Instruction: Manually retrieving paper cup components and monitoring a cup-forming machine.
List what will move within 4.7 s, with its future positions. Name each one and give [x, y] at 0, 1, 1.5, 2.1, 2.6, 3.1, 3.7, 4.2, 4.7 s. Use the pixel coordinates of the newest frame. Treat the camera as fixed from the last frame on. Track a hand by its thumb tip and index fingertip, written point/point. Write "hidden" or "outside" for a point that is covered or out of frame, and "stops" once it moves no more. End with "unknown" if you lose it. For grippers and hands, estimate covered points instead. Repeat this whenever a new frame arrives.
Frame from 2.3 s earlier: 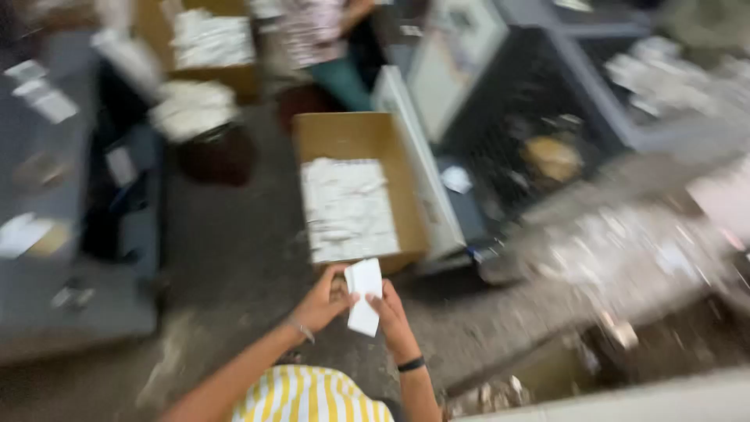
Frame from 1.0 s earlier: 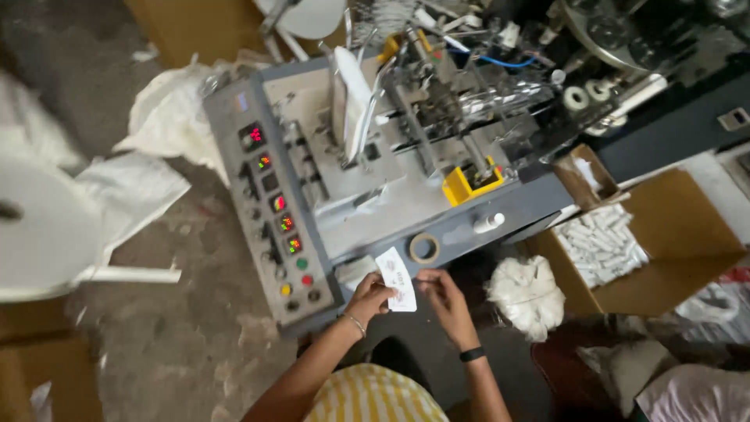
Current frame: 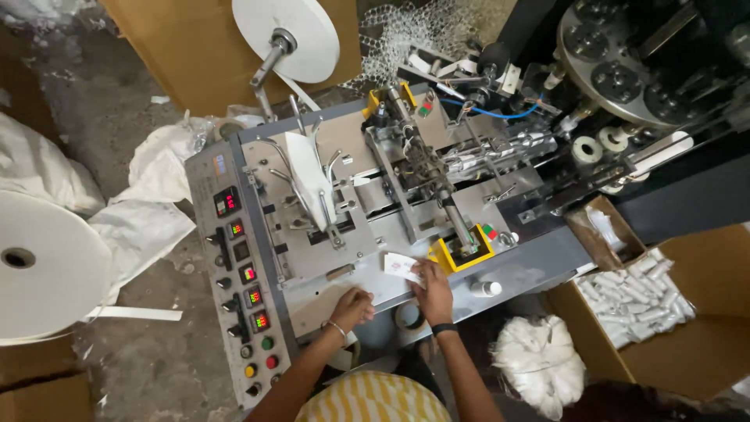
stack of printed paper cup blanks: [402, 266] [408, 272] [424, 285] [424, 285] [410, 275] stops
small bunch of printed paper cup blanks: hidden hidden [364, 303] [343, 308] [364, 307] [350, 305] [354, 324] [361, 305] [373, 300]
left hand: [372, 295]/[369, 301] [394, 284]/[380, 265] [332, 260]/[354, 278] [314, 282]/[335, 296] [348, 323]/[355, 308] [324, 271]/[346, 280] [350, 297]/[356, 322] [346, 326]/[352, 306] [367, 300]/[362, 282]
right hand: [411, 285]/[415, 269] [419, 290]/[423, 276] [368, 343]/[377, 301] [357, 329]/[357, 296] [422, 292]/[424, 274] [354, 346]/[360, 306] [343, 357]/[340, 332] [399, 301]/[405, 276] [380, 333]/[386, 298]

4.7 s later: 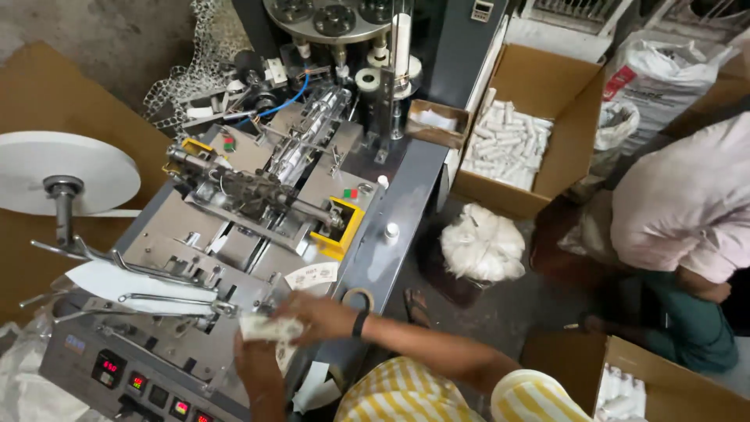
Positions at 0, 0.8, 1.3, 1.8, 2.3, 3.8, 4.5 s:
small bunch of printed paper cup blanks: [270, 328] [250, 360] [294, 334] [250, 355] [272, 371] [280, 369] [261, 377]
left hand: [267, 332]/[257, 322] [206, 363]/[235, 361] [287, 364]/[282, 338] [198, 354]/[231, 337] [231, 347]/[255, 356] [244, 356]/[282, 357] [245, 375]/[265, 358]
right hand: [292, 347]/[271, 318] [277, 373]/[258, 338] [328, 282]/[317, 268] [279, 376]/[252, 351] [280, 394]/[276, 374] [275, 407]/[249, 359] [280, 405]/[268, 384]

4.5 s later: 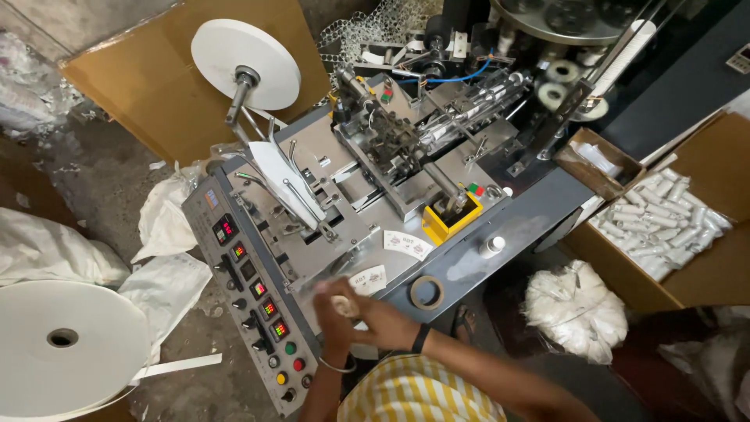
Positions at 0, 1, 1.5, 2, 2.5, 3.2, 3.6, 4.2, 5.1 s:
stack of printed paper cup blanks: [408, 244] [408, 244] [408, 244] [408, 244] [391, 253] [338, 282] [367, 285] [308, 292] [331, 271]
small bunch of printed paper cup blanks: [345, 306] [344, 275] [368, 277] [357, 279] [365, 282] [358, 282] [350, 282] stops
left hand: [338, 296]/[354, 292] [329, 257]/[338, 253] [355, 268]/[360, 276] [360, 289]/[355, 271] [358, 296]/[357, 275] [296, 257]/[339, 272] [355, 261]/[364, 293] [277, 281]/[310, 286] [293, 260]/[321, 263]
right hand: [347, 337]/[344, 315] [357, 305]/[342, 273] [353, 317]/[354, 302] [373, 283]/[362, 260] [401, 274]/[403, 255] [340, 301]/[353, 251] [362, 328]/[375, 320] [374, 280]/[360, 261] [342, 291]/[338, 266]

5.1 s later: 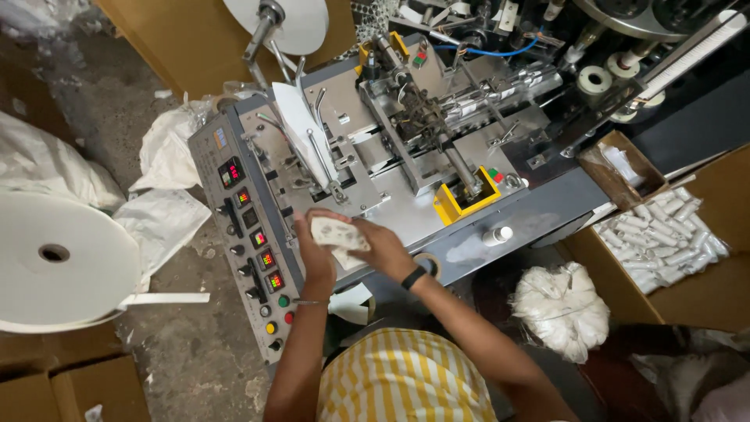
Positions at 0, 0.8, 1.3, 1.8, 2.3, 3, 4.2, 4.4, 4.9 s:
stack of printed paper cup blanks: [337, 233] [367, 286] [320, 253] [317, 242] [314, 235] [321, 243] [365, 246] [354, 243] [351, 247]
left hand: [303, 215]/[330, 223] [373, 285]/[377, 285] [334, 256]/[342, 259] [337, 255]/[339, 251] [338, 251]/[338, 244] [339, 250]/[336, 238] [369, 266]/[353, 251] [357, 262]/[340, 251] [346, 265]/[339, 239]
right hand: [348, 255]/[346, 230] [359, 267]/[359, 252] [308, 228]/[301, 201] [306, 226]/[297, 204] [308, 218]/[298, 208] [312, 211]/[312, 193] [386, 200]/[379, 227] [368, 233]/[363, 222] [363, 261]/[355, 235]

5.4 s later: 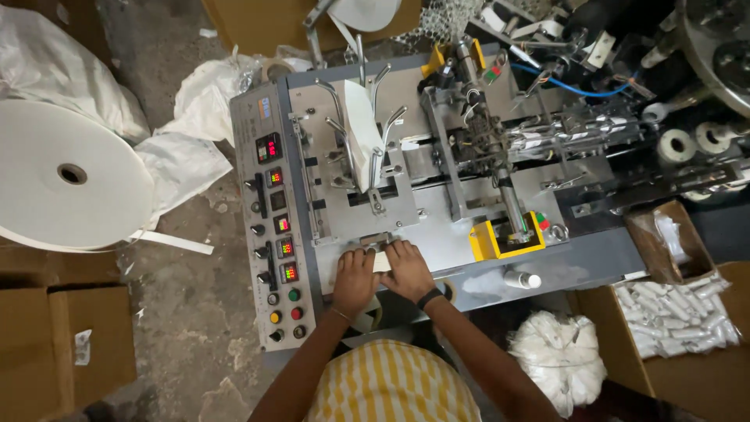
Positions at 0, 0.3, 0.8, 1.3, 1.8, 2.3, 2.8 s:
stack of printed paper cup blanks: [381, 261] [381, 260] [381, 259] [390, 265] [378, 272] [373, 278] [362, 274]
left hand: [378, 275]/[372, 251] [379, 273]/[372, 249] [374, 266]/[369, 247] [374, 277]/[374, 257] [380, 280]/[373, 252] [377, 287]/[370, 259] [364, 281]/[350, 253]
right hand: [383, 276]/[388, 252] [384, 274]/[385, 249] [387, 273]/[385, 250] [399, 279]/[396, 258] [381, 291]/[378, 266] [380, 297]/[378, 267] [373, 304]/[375, 260]

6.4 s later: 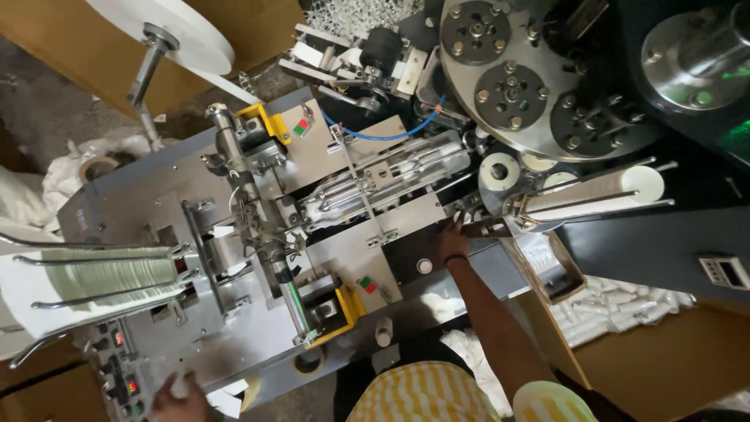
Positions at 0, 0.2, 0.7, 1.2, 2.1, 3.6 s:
small white paper cup piece: hidden hidden hidden [460, 223] [483, 262] hidden
left hand: [189, 372]/[172, 376] [227, 381]/[211, 386] unknown
right hand: [440, 233]/[452, 217] [441, 239]/[446, 238] [441, 257]/[447, 241] [443, 247]/[450, 233] [477, 269]/[481, 256] [456, 149]/[440, 148]

